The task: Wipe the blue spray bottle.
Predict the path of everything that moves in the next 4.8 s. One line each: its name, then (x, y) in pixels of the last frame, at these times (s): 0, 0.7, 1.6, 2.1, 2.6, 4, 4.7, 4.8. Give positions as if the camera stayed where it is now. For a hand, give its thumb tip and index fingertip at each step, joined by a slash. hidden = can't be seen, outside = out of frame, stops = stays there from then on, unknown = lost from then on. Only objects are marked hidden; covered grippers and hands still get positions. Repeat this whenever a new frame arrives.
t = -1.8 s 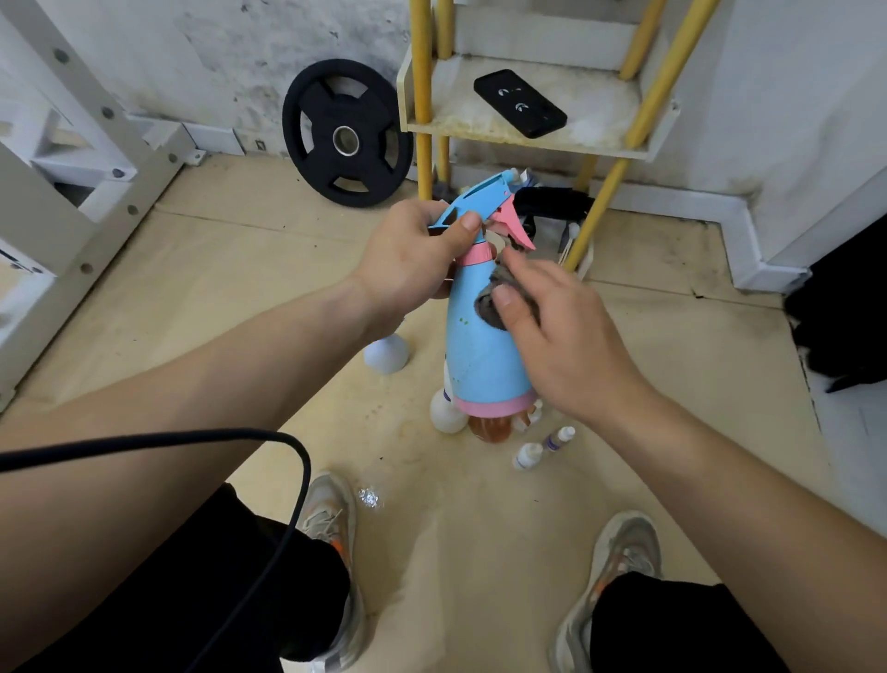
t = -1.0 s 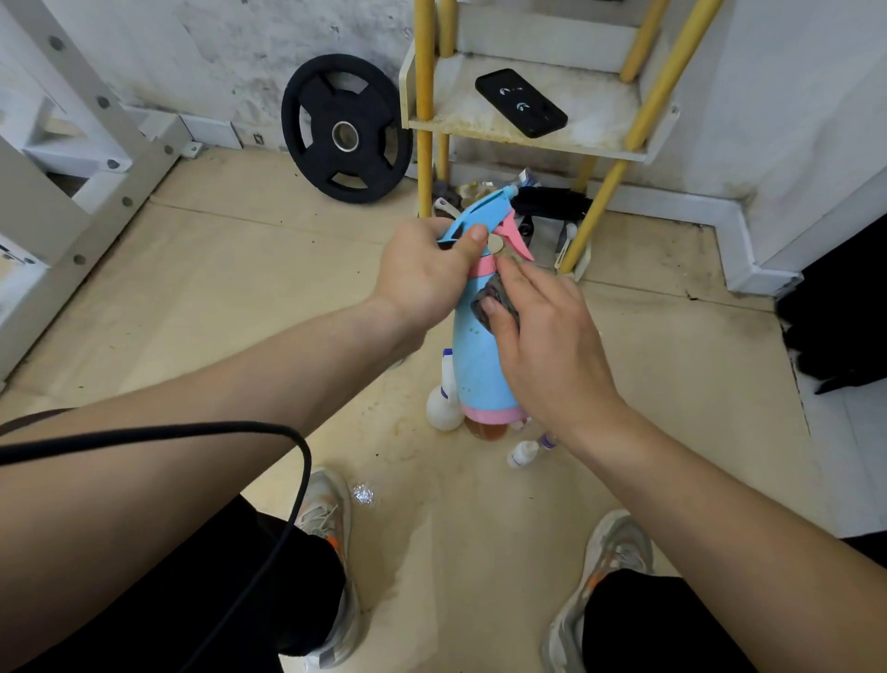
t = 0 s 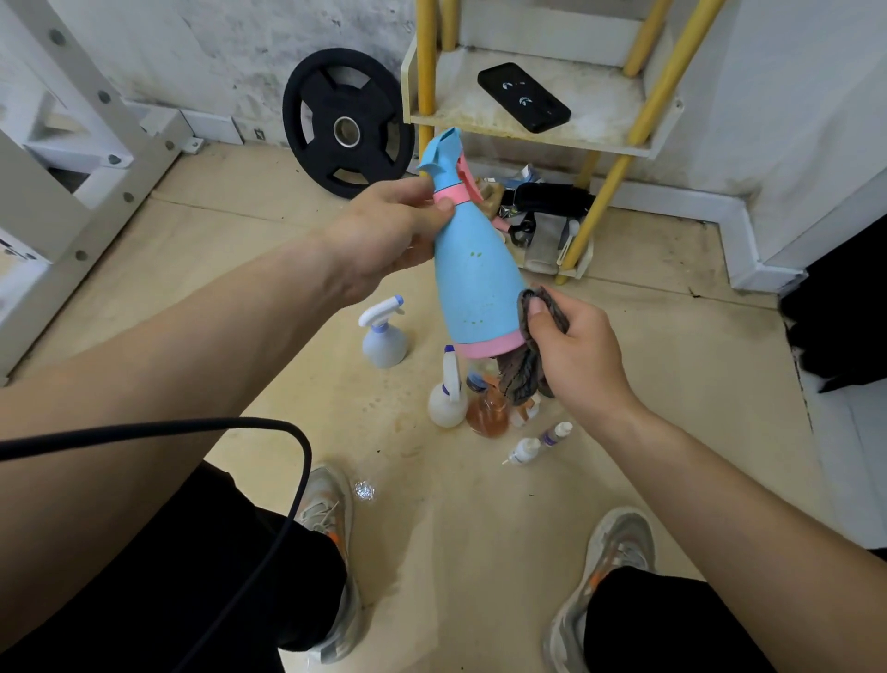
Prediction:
blue spray bottle with pink trim: (475, 271) (487, 337) (500, 340) (464, 297) (465, 299) (509, 337) (501, 352) (498, 352)
grey cleaning cloth: (527, 355) (502, 302) (513, 292) (509, 332) (512, 322) (549, 291) (549, 299) (543, 300)
left hand: (452, 206)/(462, 205) (507, 253)/(505, 258) (508, 259)/(492, 263) (443, 216)/(436, 229) (440, 224)/(446, 241) (492, 283)/(537, 261) (510, 281)/(523, 272) (508, 278)/(519, 276)
right hand: (538, 301)/(516, 315) (512, 296)/(527, 247) (514, 285)/(516, 250) (514, 325)/(519, 280) (519, 319)/(523, 274) (524, 283)/(534, 252) (529, 282)/(519, 259) (521, 280)/(504, 264)

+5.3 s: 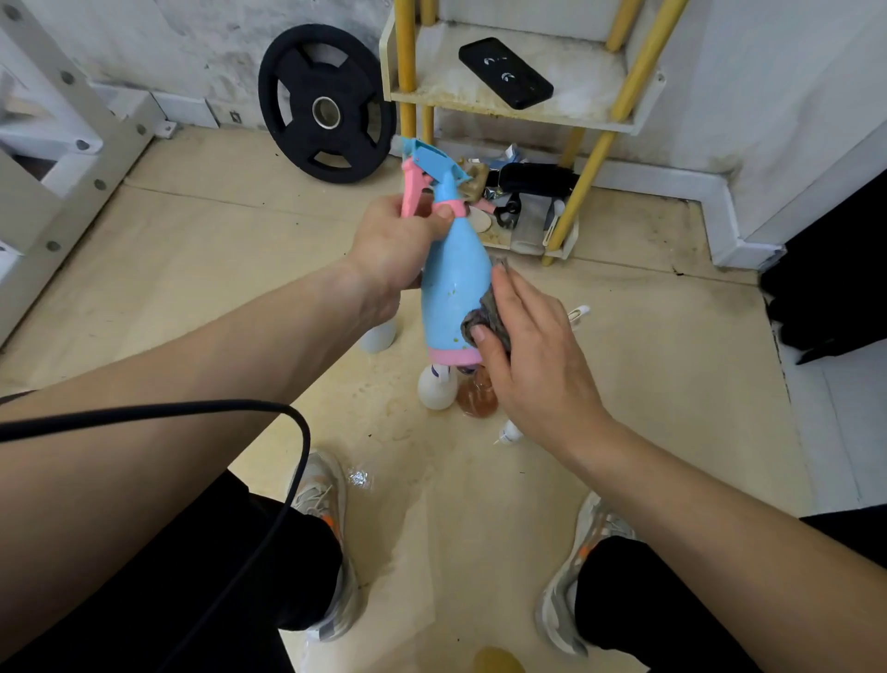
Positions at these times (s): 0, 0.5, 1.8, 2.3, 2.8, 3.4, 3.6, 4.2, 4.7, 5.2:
blue spray bottle with pink trim: (453, 280) (482, 326) (452, 265) (488, 318) (461, 283) (486, 327) (482, 333) (458, 299) (486, 309) (484, 351)
grey cleaning cloth: (484, 323) (494, 276) (502, 334) (498, 273) (489, 319) (519, 281) (522, 281) (477, 316) (530, 292) (539, 339)
left hand: (443, 206)/(448, 206) (482, 246)/(490, 246) (440, 195)/(452, 202) (495, 250)/(491, 258) (456, 207)/(449, 226) (491, 262)/(509, 265) (502, 267)/(512, 277) (464, 230)/(461, 243) (470, 252)/(472, 249) (493, 289)/(481, 223)
right hand: (480, 331)/(499, 273) (489, 279)/(501, 232) (501, 290)/(512, 257) (501, 276)/(499, 255) (495, 318)/(509, 269) (516, 274)/(495, 268) (515, 269)/(491, 283) (478, 324)/(492, 274) (515, 282)/(500, 264) (515, 297)/(506, 319)

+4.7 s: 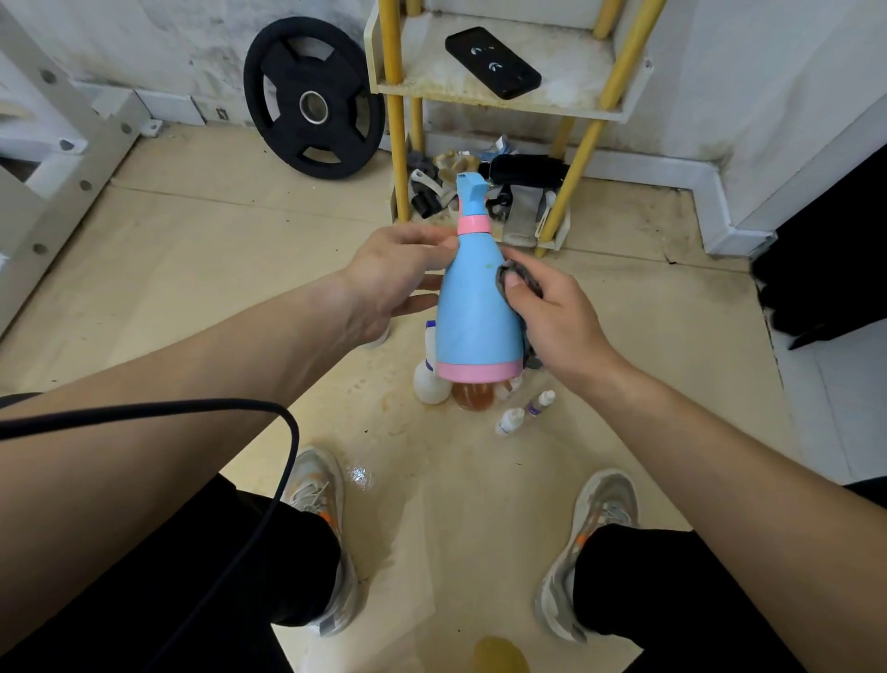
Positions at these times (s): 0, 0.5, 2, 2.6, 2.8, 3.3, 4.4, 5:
blue spray bottle with pink trim: (477, 300) (475, 342) (469, 341) (480, 313) (450, 259) (495, 320) (471, 278) (467, 297)
grey cleaning cloth: (520, 282) (530, 328) (496, 298) (497, 285) (497, 264) (501, 280) (505, 289) (515, 284)
left hand: (459, 243)/(461, 240) (483, 279)/(469, 214) (464, 267)/(458, 244) (445, 250)/(443, 261) (429, 231)/(430, 245) (450, 257)/(446, 257) (467, 243)/(483, 245) (480, 253)/(467, 211)
right hand: (504, 272)/(489, 254) (505, 287)/(496, 310) (471, 307)/(491, 267) (484, 292)/(488, 248) (484, 320)/(479, 260) (504, 276)/(490, 250) (489, 304)/(495, 246) (481, 285)/(490, 238)

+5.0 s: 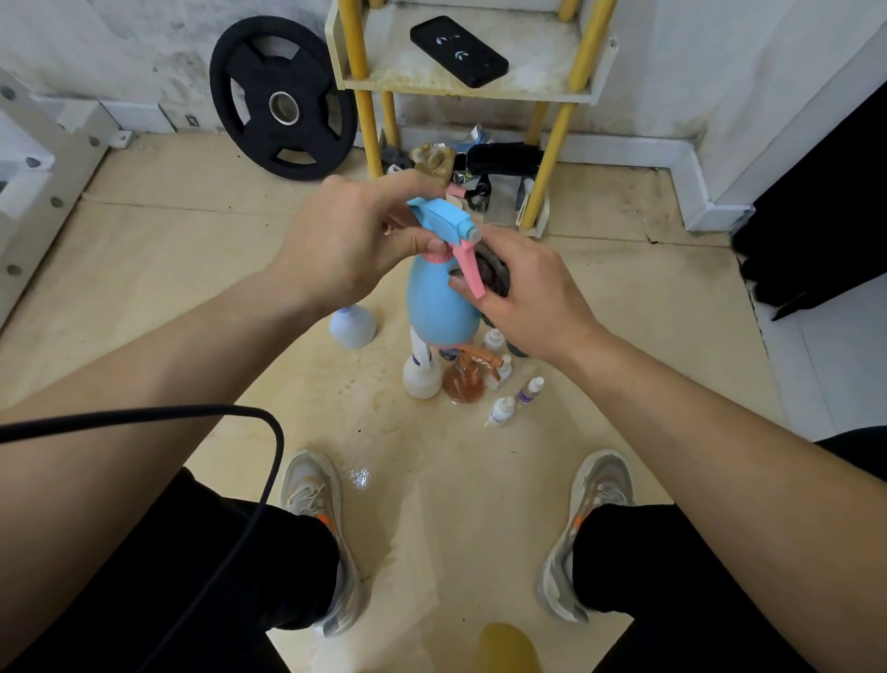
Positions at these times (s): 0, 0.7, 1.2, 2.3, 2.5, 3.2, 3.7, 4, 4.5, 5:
blue spray bottle with pink trim: (441, 289) (439, 279) (441, 289) (435, 262) (437, 262) (436, 272) (444, 273) (452, 269) (444, 263) (432, 250)
grey cleaning cloth: (489, 272) (469, 272) (454, 270) (503, 301) (504, 301) (517, 280) (483, 237) (494, 228) (489, 239) (503, 273)
left hand: (449, 243)/(434, 202) (438, 209)/(413, 205) (441, 219)/(419, 227) (388, 208)/(358, 175) (384, 243)/(409, 200) (427, 311)/(414, 238) (459, 320)/(438, 235) (461, 319)/(440, 230) (457, 316)/(437, 221) (465, 287)/(407, 224)
right hand: (454, 275)/(461, 228) (456, 269)/(459, 234) (454, 282)/(456, 239) (485, 266)/(490, 252) (490, 263)/(493, 257) (500, 238)/(503, 248) (473, 236)/(467, 194) (511, 208)/(493, 183) (494, 222)/(482, 192) (522, 223)/(496, 238)

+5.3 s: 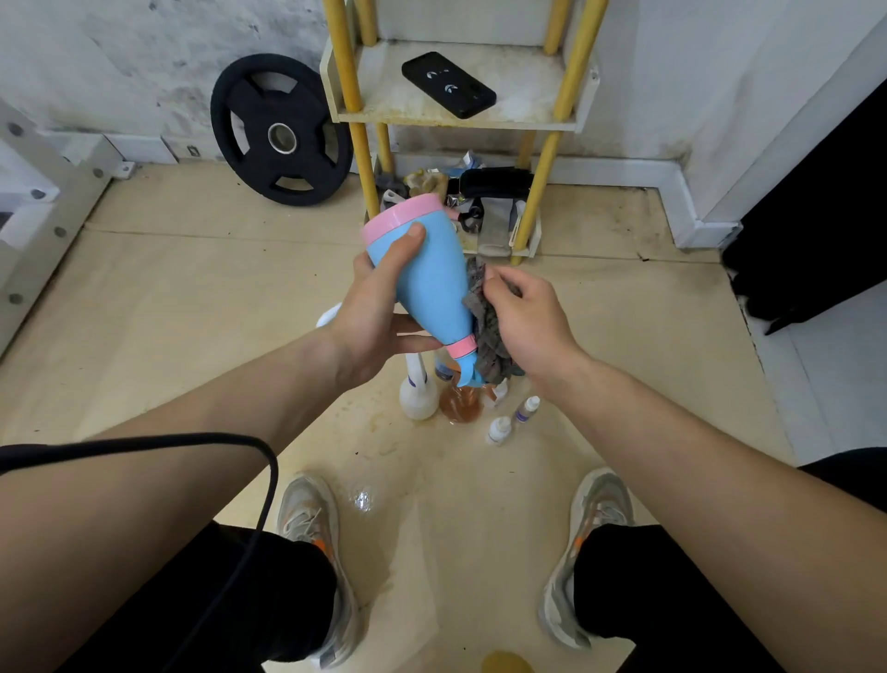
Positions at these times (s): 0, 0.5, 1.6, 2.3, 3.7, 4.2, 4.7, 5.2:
blue spray bottle with pink trim: (431, 278) (405, 270) (440, 303) (457, 307) (413, 451) (435, 429) (449, 435) (446, 439)
grey cleaning cloth: (489, 326) (491, 306) (478, 312) (486, 283) (443, 467) (456, 473) (483, 478) (456, 424)
left hand: (430, 240)/(413, 256) (406, 239)/(345, 219) (471, 344)/(427, 283) (477, 355)/(447, 273) (411, 424)/(409, 407) (433, 444)/(433, 425) (448, 443)/(442, 420) (388, 419)/(379, 410)
right hand: (487, 269)/(465, 291) (507, 255)/(486, 281) (472, 284)/(474, 266) (502, 247)/(478, 246) (422, 419)/(412, 406) (440, 426)/(424, 421) (462, 433)/(452, 439) (423, 375)/(421, 389)

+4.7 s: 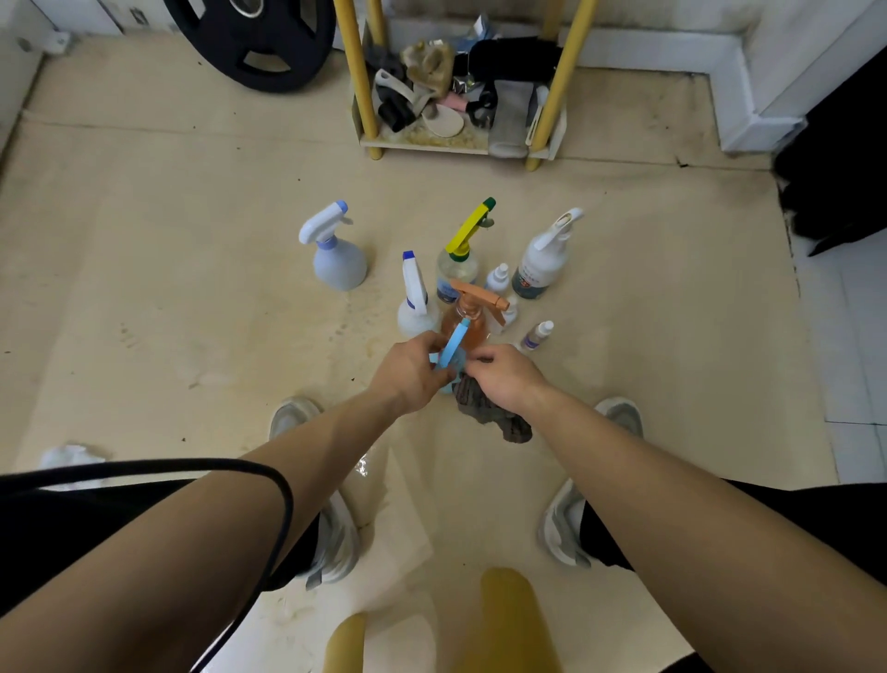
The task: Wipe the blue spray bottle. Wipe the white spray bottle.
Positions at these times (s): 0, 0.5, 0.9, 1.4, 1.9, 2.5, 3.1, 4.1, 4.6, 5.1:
grey cleaning cloth: (489, 408) (462, 351) (395, 296) (384, 277) (402, 263) (597, 129) (628, 18) (623, 61) (625, 86) (549, 51)
white spray bottle with periwinkle collar: (337, 258) (337, 258) (337, 258) (339, 251) (294, 233) (422, 121) (495, 154) (432, 196) (445, 143) (493, 150)
left hand: (451, 371)/(444, 346) (383, 344)/(373, 333) (301, 269)/(289, 254) (321, 233)/(316, 230) (280, 186)/(280, 178) outside outside (560, 104)/(513, 47) outside outside
right hand: (468, 360)/(456, 366) (423, 291)/(420, 309) (367, 240)/(370, 248) (374, 226)/(376, 229) (383, 187)/(406, 187) (603, 59)/(593, 55) outside (585, 42)/outside outside (531, 18)/outside

